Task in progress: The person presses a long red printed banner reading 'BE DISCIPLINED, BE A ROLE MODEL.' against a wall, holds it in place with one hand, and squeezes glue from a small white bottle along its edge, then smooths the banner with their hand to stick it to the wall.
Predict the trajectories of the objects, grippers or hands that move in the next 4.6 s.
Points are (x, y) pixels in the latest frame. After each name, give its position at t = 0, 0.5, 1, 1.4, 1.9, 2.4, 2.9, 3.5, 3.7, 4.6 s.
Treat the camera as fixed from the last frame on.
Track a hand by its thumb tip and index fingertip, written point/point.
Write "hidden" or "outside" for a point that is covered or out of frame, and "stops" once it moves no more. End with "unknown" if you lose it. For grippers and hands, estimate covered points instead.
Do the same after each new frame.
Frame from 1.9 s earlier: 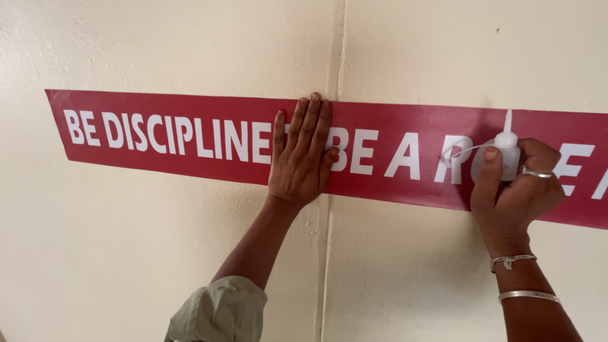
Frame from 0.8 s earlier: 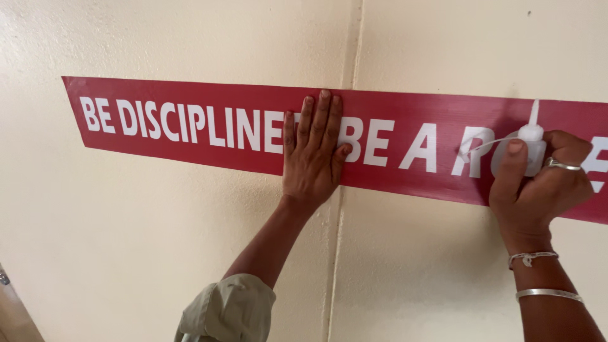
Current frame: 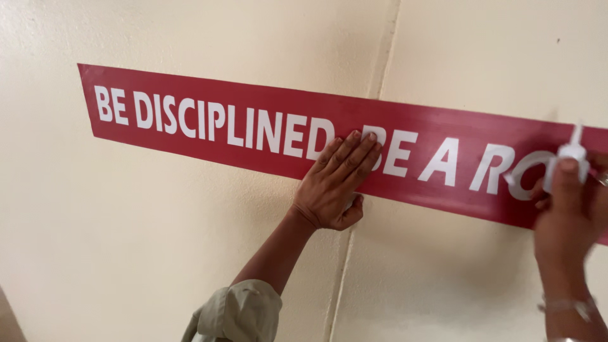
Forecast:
small white glue bottle: (572, 161) (497, 262) (462, 239) (402, 209) (486, 225) (526, 234) outside outside outside outside
left hand: (353, 194)/(375, 143) (352, 188)/(373, 144) (360, 187)/(382, 143) (359, 187)/(381, 143) (357, 183)/(379, 142) (366, 181)/(388, 142) (369, 182)/(391, 144) (375, 187)/(394, 145) (390, 187)/(395, 145) (401, 183)/(403, 144)
right hand: (567, 167)/(568, 166) (490, 261)/(506, 257) (450, 241)/(462, 229) (393, 211)/(406, 200) (471, 217)/(484, 215) (512, 228)/(528, 223) outside outside outside outside

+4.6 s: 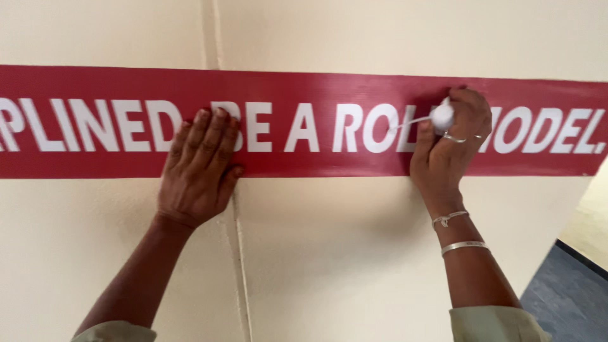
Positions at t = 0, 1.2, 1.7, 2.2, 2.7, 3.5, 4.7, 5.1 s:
small white glue bottle: (443, 117) (450, 115) (452, 115) (491, 112) (455, 115) (462, 114) (462, 114) (444, 120)
left hand: (240, 163)/(232, 119) (307, 143)/(280, 96) (380, 162)/(376, 113) (407, 164)/(408, 117) (407, 169)/(401, 117) (402, 163)/(383, 112) (388, 227)/(413, 173) (398, 210)/(400, 161)
right hand: (424, 116)/(443, 101) (435, 113)/(457, 100) (440, 115)/(462, 100) (473, 113)/(500, 88) (442, 113)/(465, 100) (446, 115)/(468, 101) (446, 114)/(464, 103) (433, 119)/(451, 108)

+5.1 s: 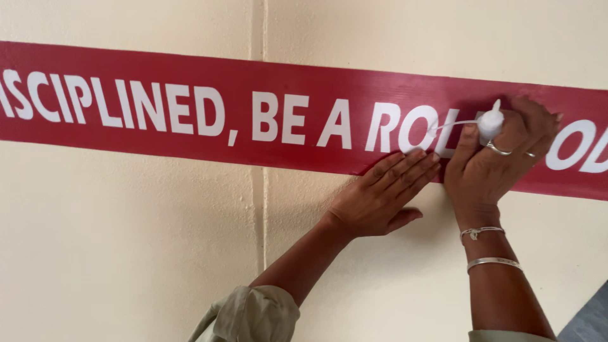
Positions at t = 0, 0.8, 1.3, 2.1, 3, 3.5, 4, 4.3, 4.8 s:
small white glue bottle: (490, 123) (534, 121) (519, 121) (510, 122) (509, 122) (514, 122) (513, 122) (510, 122) (502, 125)
left hand: (428, 214)/(436, 163) (432, 213)/(440, 171) (430, 213)/(420, 188) (432, 218)/(445, 174) (431, 214)/(416, 188) (433, 214)/(435, 169) stops
right hand: (478, 122)/(499, 112) (516, 123)/(542, 112) (503, 123)/(525, 113) (494, 123)/(513, 115) (494, 123)/(512, 116) (497, 123)/(514, 117) (496, 123)/(513, 117) (494, 124)/(510, 119) (487, 126)/(506, 116)

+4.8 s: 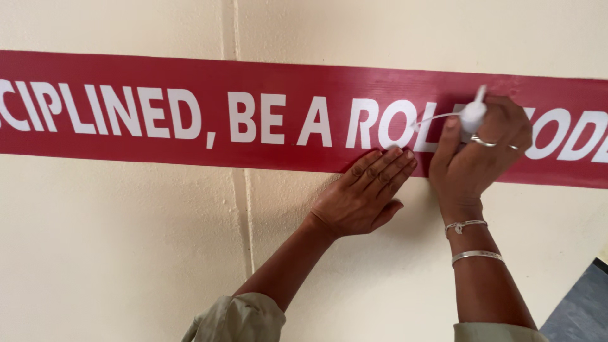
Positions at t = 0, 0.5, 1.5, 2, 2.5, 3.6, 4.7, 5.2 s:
small white glue bottle: (473, 117) (498, 116) (497, 118) (541, 120) (502, 115) (535, 115) (577, 131) outside
left hand: (404, 202)/(411, 160) (403, 201)/(410, 161) (405, 199)/(410, 165) (408, 200)/(414, 164) (404, 198)/(409, 163) (399, 165)/(398, 122) (488, 160)/(500, 111) (492, 158)/(508, 110)
right hand: (458, 118)/(477, 108) (481, 118)/(504, 103) (483, 115)/(505, 101) (525, 116)/(555, 103) (486, 115)/(514, 97) (516, 115)/(537, 100) (561, 135)/(580, 122) outside

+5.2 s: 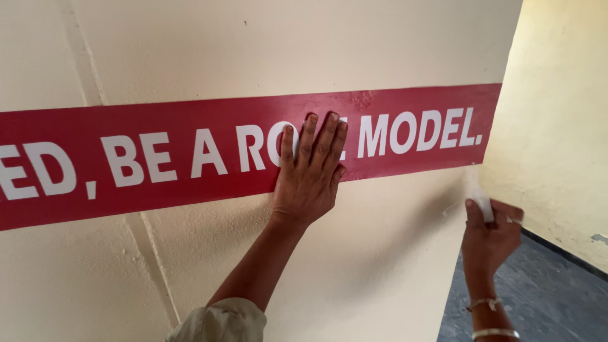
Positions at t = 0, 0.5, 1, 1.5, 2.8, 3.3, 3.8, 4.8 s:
small white glue bottle: (480, 202) (455, 196) (474, 180) (477, 174) (512, 165) (492, 108) (471, 109) hidden
right hand: (469, 201)/(489, 204) (447, 193)/(460, 193) (461, 176)/(471, 174) (465, 170)/(476, 167) (510, 160)/(515, 165) (479, 112)/(493, 111) (462, 111)/(483, 99) (458, 116)/(446, 114)

